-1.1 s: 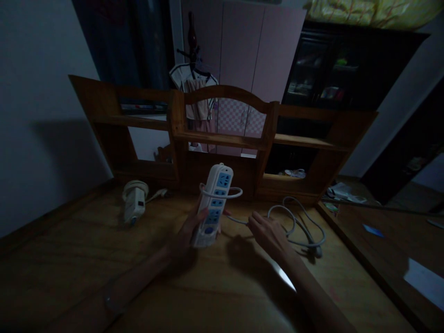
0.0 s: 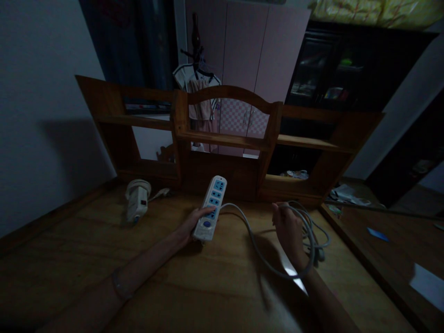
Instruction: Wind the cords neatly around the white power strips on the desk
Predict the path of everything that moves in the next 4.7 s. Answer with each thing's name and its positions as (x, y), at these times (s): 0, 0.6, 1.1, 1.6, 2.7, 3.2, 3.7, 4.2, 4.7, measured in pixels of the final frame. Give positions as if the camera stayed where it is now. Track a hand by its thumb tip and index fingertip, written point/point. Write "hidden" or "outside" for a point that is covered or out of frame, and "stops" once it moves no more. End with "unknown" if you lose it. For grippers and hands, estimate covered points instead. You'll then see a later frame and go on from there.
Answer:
white power strip with blue sockets and grey cord: (211, 209) (197, 200) (195, 200) (200, 203) (195, 200) (176, 192) (214, 202) (212, 207) (204, 199)
left hand: (213, 208)/(217, 210) (197, 196)/(208, 197) (204, 201)/(209, 199) (206, 204)/(210, 201) (204, 201)/(211, 200) (192, 196)/(189, 194) (211, 212)/(216, 210) (207, 207)/(219, 215) (204, 202)/(213, 205)
right hand: (276, 208)/(275, 213) (265, 217)/(275, 197) (269, 221)/(262, 219) (268, 225)/(262, 211) (288, 210)/(286, 215) unknown

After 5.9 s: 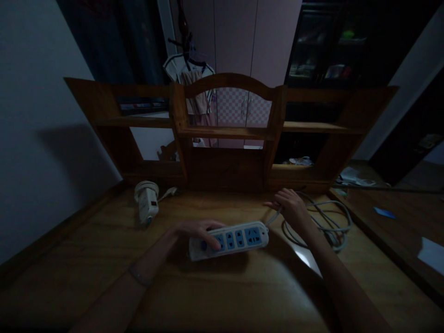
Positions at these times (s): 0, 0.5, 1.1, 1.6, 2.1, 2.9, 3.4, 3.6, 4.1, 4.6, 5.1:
white power strip with blue sockets and grey cord: (229, 240) (230, 244) (226, 211) (225, 224) (229, 227) (225, 218) (229, 249) (229, 282) (222, 264) (227, 265) (227, 254)
left hand: (222, 248)/(239, 237) (222, 250)/(236, 236) (226, 212)/(232, 202) (230, 234)/(235, 208) (235, 244)/(236, 196) (229, 208)/(232, 196) (226, 253)/(247, 225) (224, 292)/(257, 257) (223, 269)/(245, 240) (230, 270)/(245, 255) (238, 251)/(242, 241)
right hand: (268, 203)/(274, 208) (272, 195)/(278, 203) (259, 204)/(263, 210) (261, 203)/(265, 209) (269, 196)/(274, 205) (250, 212)/(249, 213) unknown

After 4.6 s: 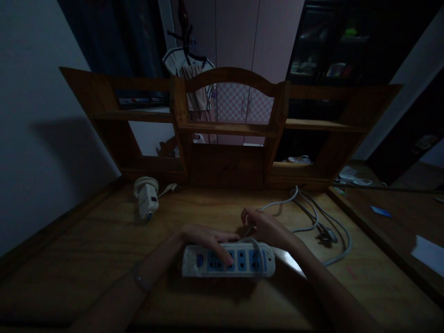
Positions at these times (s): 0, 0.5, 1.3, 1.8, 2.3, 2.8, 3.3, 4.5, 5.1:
white power strip with blue sockets and grey cord: (228, 260) (228, 249) (233, 228) (235, 229) (231, 218) (234, 220) (240, 215) (241, 218) (234, 220)
left hand: (232, 265)/(246, 251) (239, 246)/(243, 236) (235, 206)/(237, 210) (235, 208)/(234, 210) (226, 200)/(228, 204) (229, 201)/(235, 205) (236, 206)/(244, 206) (233, 204)/(240, 202) (231, 200)/(239, 202)
right hand: (244, 240)/(245, 225) (250, 222)/(250, 216) (247, 210)/(250, 209) (249, 213)/(245, 209) (248, 205)/(253, 199) (252, 208)/(253, 211) (258, 203)/(257, 205) (257, 205)/(257, 203) (255, 207)/(254, 208)

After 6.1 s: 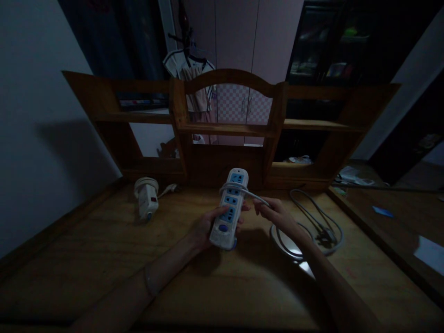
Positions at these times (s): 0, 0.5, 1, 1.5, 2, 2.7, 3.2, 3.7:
white power strip with blue sockets and grey cord: (230, 208) (226, 210) (241, 276) (236, 281) (238, 268) (232, 246) (226, 206) (223, 201)
left hand: (229, 208)/(243, 206) (222, 203)/(240, 208) (223, 284)/(245, 277) (231, 291)/(247, 289) (240, 282)/(246, 272) (246, 240)/(246, 237) (230, 205)/(233, 206) (226, 212)/(232, 205)
right hand: (256, 204)/(260, 214) (254, 211)/(258, 225) (260, 263)/(257, 255) (247, 254)/(244, 243) (244, 239)/(242, 232) (242, 221)/(239, 214) (246, 215)/(240, 206) (243, 217)/(250, 226)

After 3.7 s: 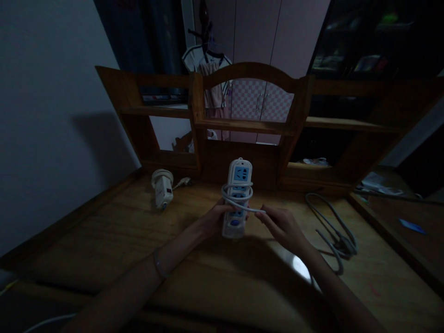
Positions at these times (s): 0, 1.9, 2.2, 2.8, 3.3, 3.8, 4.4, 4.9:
white power strip with blue sockets and grey cord: (237, 198) (246, 254) (242, 236) (242, 218) (246, 223) (249, 231) (256, 222) (253, 221)
left hand: (240, 209)/(246, 203) (259, 262)/(255, 248) (256, 234)/(256, 231) (235, 214)/(255, 221) (245, 221)/(259, 229) unknown
right hand: (258, 216)/(264, 226) (254, 226)/(253, 225) (254, 226)/(250, 226) (264, 244)/(262, 243) (276, 241)/(289, 210) (258, 233)/(253, 212) (266, 226)/(257, 209) (263, 225)/(255, 206)

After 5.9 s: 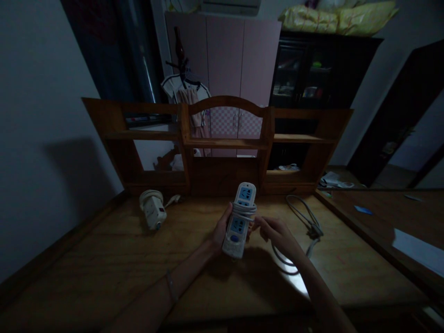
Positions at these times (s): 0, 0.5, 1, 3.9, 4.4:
white power strip with blue sockets and grey cord: (240, 219) (250, 245) (248, 245) (244, 252) (243, 224)
left hand: (232, 205)/(251, 220) (242, 222)/(261, 253) (240, 219)/(259, 253) (257, 237)/(257, 230) (250, 223)/(250, 221)
right hand: (259, 218)/(255, 229) (277, 266)/(264, 251) unknown

